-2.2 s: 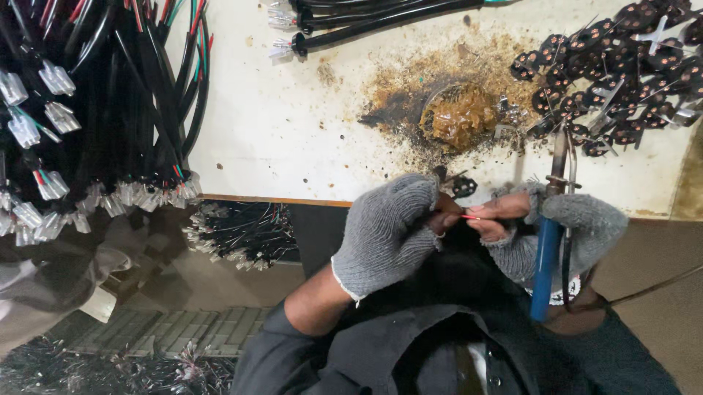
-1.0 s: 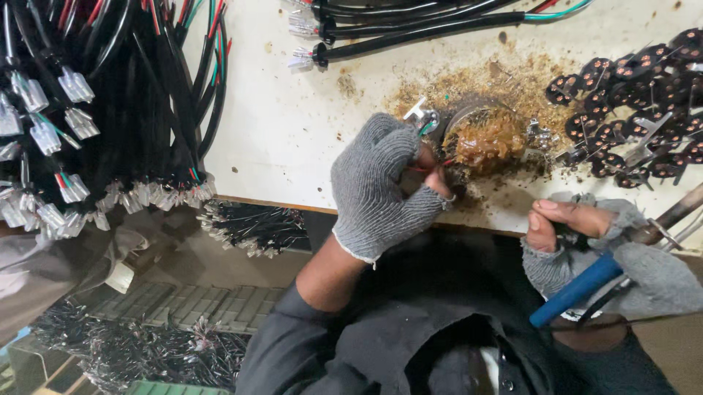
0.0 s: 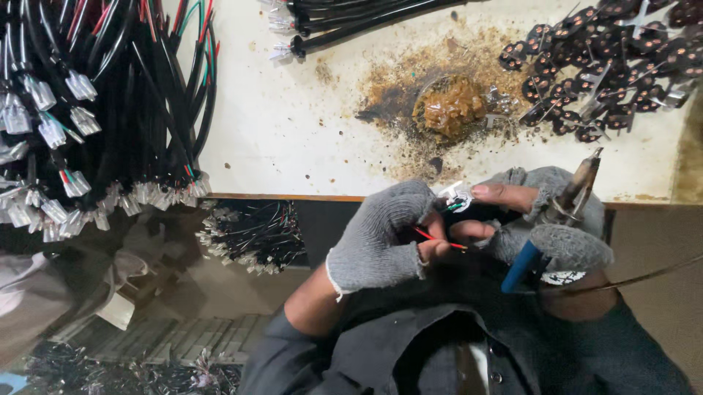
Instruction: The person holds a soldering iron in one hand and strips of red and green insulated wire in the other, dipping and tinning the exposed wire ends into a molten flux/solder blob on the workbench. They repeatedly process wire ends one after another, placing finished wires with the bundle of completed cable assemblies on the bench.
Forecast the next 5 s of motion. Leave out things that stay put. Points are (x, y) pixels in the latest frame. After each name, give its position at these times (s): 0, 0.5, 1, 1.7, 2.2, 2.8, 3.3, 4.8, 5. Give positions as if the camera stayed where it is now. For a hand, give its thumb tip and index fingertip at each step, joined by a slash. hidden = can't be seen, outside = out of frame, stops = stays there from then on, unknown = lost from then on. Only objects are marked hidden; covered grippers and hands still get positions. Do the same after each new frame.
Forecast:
blue-handled soldering iron: (551, 223) (496, 209) (507, 191) (503, 197) (521, 247) (517, 244) (532, 247) (597, 213) (641, 188)
black cable with round contact plate: (423, 225) (430, 222) (428, 197) (434, 195) stops
left hand: (446, 256)/(430, 243) (436, 243)/(427, 224) (438, 201)/(429, 178) (443, 190)/(435, 175) (444, 195)/(431, 181) (445, 188)/(432, 175) (445, 188)/(431, 177) (450, 191)/(437, 180) (446, 193)/(434, 185)
right hand: (490, 206)/(487, 198) (467, 203)/(464, 197) (461, 198)/(464, 183) (475, 198)/(470, 181) (494, 240)/(489, 222) (491, 232)/(490, 220) (493, 235)/(495, 216) (561, 226)/(555, 194) (561, 177)/(561, 157)

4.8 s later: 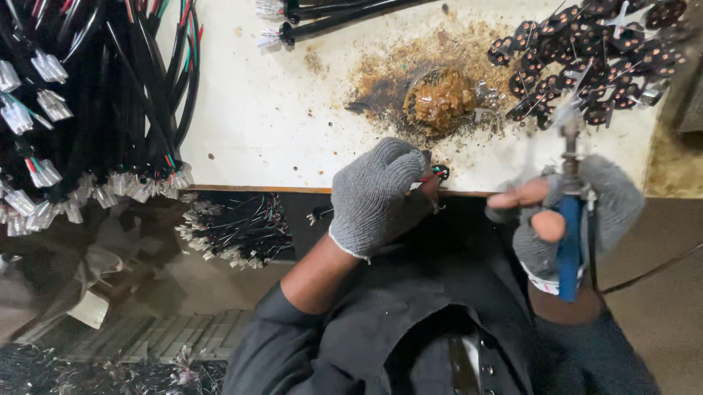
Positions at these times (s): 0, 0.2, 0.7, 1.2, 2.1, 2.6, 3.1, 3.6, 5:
blue-handled soldering iron: (570, 203) (609, 179) (503, 183) (493, 207) (512, 186) (499, 194) (501, 188) (495, 199) (528, 235)
black cable with round contact plate: (415, 184) (413, 185) (415, 185) (415, 181) (372, 17) (370, 10) stops
black cable with red and green wires: hidden hidden hidden hidden hidden hidden hidden (133, 83) (429, 229)
round black contact plate with copper rivets: hidden hidden (466, 161) (470, 158) (466, 171) (464, 179) (454, 167) (448, 166) (449, 171)
left hand: (435, 182)/(423, 170) (432, 184)/(420, 176) (432, 178)/(420, 174) (424, 187)/(418, 175) (561, 176)/(648, 76) outside (208, 125)/(180, 113) (160, 127)/(143, 121) (433, 226)/(428, 231)
right hand: (538, 215)/(532, 185) (538, 169)/(538, 151) (471, 164)/(481, 157) (464, 204)/(455, 196) (472, 161)/(486, 164) (466, 177)/(476, 173) (468, 176)/(461, 156) (451, 180)/(465, 180) (465, 233)/(458, 217)

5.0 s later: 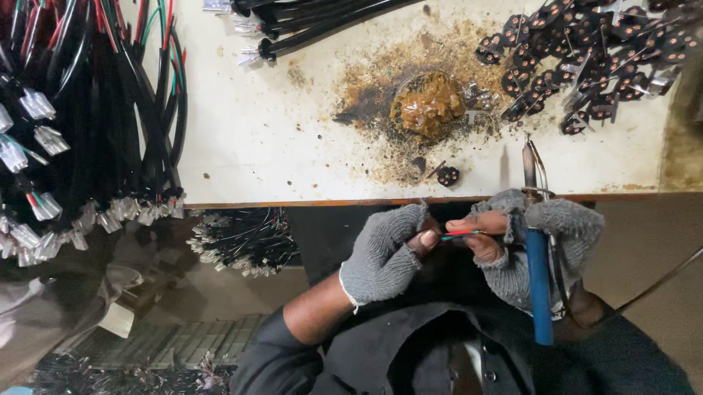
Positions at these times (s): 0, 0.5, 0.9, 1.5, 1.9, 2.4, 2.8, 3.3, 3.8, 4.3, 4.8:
blue-handled soldering iron: (536, 239) (550, 233) (547, 235) (536, 218) (540, 212) (537, 206) (539, 201) (536, 208) (530, 206) (548, 179) (515, 182)
black cable with red and green wires: (431, 237) (435, 239) (430, 227) (418, 223) (419, 219) (423, 215) (424, 213) (420, 213) (418, 221) (356, 153) (363, 136)
left hand: (434, 235)/(430, 239) (441, 237)/(437, 237) (443, 233)/(435, 221) (442, 233)/(434, 227) (442, 228)/(435, 214) (437, 224)/(432, 215) (434, 225)/(426, 217) (433, 224)/(427, 222) (447, 228)/(430, 210) (396, 154)/(372, 156) (397, 127)/(370, 133)
right hand: (469, 239)/(461, 223) (472, 238)/(477, 224) (475, 247)/(470, 228) (466, 228)/(459, 212) (464, 226)/(468, 207) (462, 215)/(471, 206) (460, 211)/(470, 199) (460, 215)/(475, 199) (462, 221)/(477, 214) (488, 181)/(501, 176) (466, 173)/(478, 167)

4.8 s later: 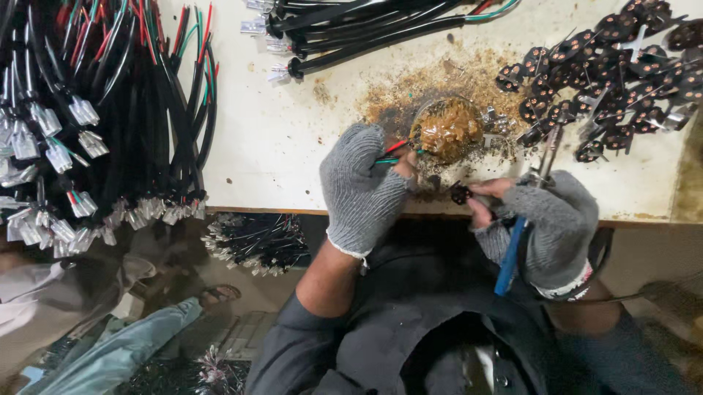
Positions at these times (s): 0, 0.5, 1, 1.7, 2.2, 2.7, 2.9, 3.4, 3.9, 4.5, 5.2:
blue-handled soldering iron: (526, 213) (528, 239) (525, 279) (515, 277) (526, 279) (513, 277) (514, 279) (554, 275) (528, 220) (535, 230) (579, 259)
black cable with red and green wires: (381, 160) (414, 220) (428, 217) (428, 211) (430, 212) (429, 210) (430, 210) (431, 214) (435, 214) (432, 229) (392, 228)
round black contact plate with copper rivets: (460, 193) (455, 207) (456, 204) (452, 196) (454, 198) (453, 198) (454, 199) (454, 200) (454, 199) (453, 202) (396, 189)
left hand: (414, 153)/(388, 157) (439, 222)/(425, 213) (449, 215)/(432, 210) (445, 217)/(427, 208) (446, 213)/(429, 208) (443, 219)/(429, 206) (443, 218)/(430, 207) (449, 214)/(430, 210) (445, 220)/(432, 205) (440, 236)/(437, 229) (425, 222)/(408, 222)
right hand: (478, 200)/(491, 195) (476, 238)/(485, 216) (491, 267)/(502, 255) (494, 268)/(492, 253) (494, 274)/(498, 256) (494, 270)/(486, 255) (492, 270)/(481, 247) (519, 252)/(527, 225) (459, 226)/(473, 208) (466, 235)/(480, 222) (491, 228)/(503, 219)

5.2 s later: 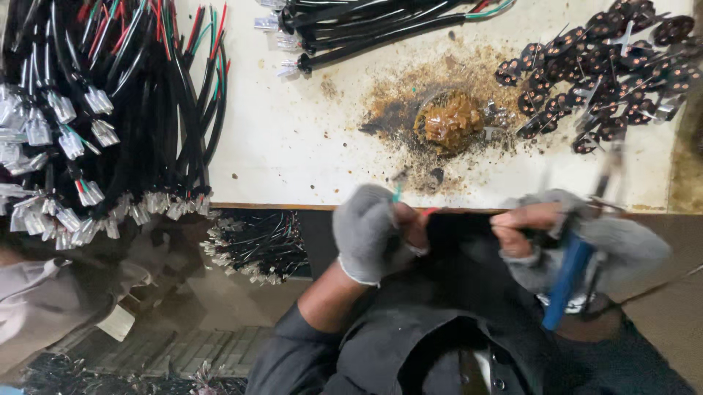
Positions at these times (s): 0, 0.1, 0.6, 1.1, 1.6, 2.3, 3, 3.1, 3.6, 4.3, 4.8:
blue-handled soldering iron: (582, 241) (621, 226) (591, 203) (579, 201) (556, 205) (553, 225) (510, 211) (505, 210) (500, 214) (515, 258) (507, 264)
black cable with red and green wires: (398, 214) (377, 179) (389, 141) (394, 146) (380, 201) (437, 240) (423, 198) (422, 199) (426, 201) (424, 205) (418, 193)
round black contact plate with copper rivets: (401, 176) (369, 124) (390, 87) (400, 92) (385, 138) (483, 214) (450, 187) (450, 188) (449, 190) (451, 191) (443, 191)
left hand: (430, 207)/(413, 207) (409, 177)/(391, 181) (418, 138)/(402, 136) (418, 146)/(405, 144) (411, 195)/(391, 196) (459, 269)/(446, 258) (433, 211)/(425, 198) (435, 209)/(426, 199) (436, 221)/(428, 201) (444, 202)/(431, 199) (434, 200)/(422, 198)
right hand: (494, 215)/(506, 206) (516, 204)/(528, 194) (520, 190)/(529, 174) (505, 190)/(512, 181) (491, 192)/(501, 178) (486, 212)/(493, 201) (465, 212)/(469, 193) (471, 209)/(459, 181) (463, 210)/(456, 180) (472, 254)/(484, 212) (470, 250)/(480, 231)

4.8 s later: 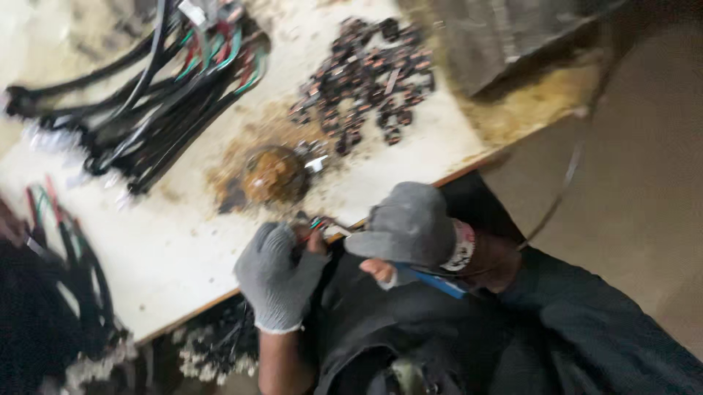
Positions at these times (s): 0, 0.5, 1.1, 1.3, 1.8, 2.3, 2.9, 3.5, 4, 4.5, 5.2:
blue-handled soldering iron: (393, 261) (404, 247) (414, 240) (434, 243) (425, 233) (417, 236) (409, 241) (408, 245) (407, 248) (415, 238) (439, 132)
black cable with red and green wires: (299, 236) (294, 229) (302, 228) (312, 233) (322, 226) (319, 229) stops
round black contact plate with copper rivets: (320, 223) hidden hidden hidden (335, 207) (331, 209) stops
left hand: (318, 234)/(304, 239) (320, 218)/(309, 220) (319, 221)/(310, 218) (326, 225)/(315, 231) (339, 222)/(322, 224) (340, 233)/(321, 226) (336, 229)/(318, 222) (337, 228)/(320, 221) (339, 229)/(319, 222) (333, 224)/(318, 227) (327, 218)/(317, 229)
right hand: (361, 265)/(354, 246) (378, 255)/(372, 239) (390, 243)/(382, 225) (398, 251)/(390, 218) (393, 238)/(395, 217) (389, 238)/(390, 218) (390, 246)/(384, 233) (381, 248)/(382, 227) (385, 248)/(377, 237) (385, 237)/(390, 224) (387, 147)/(398, 129)

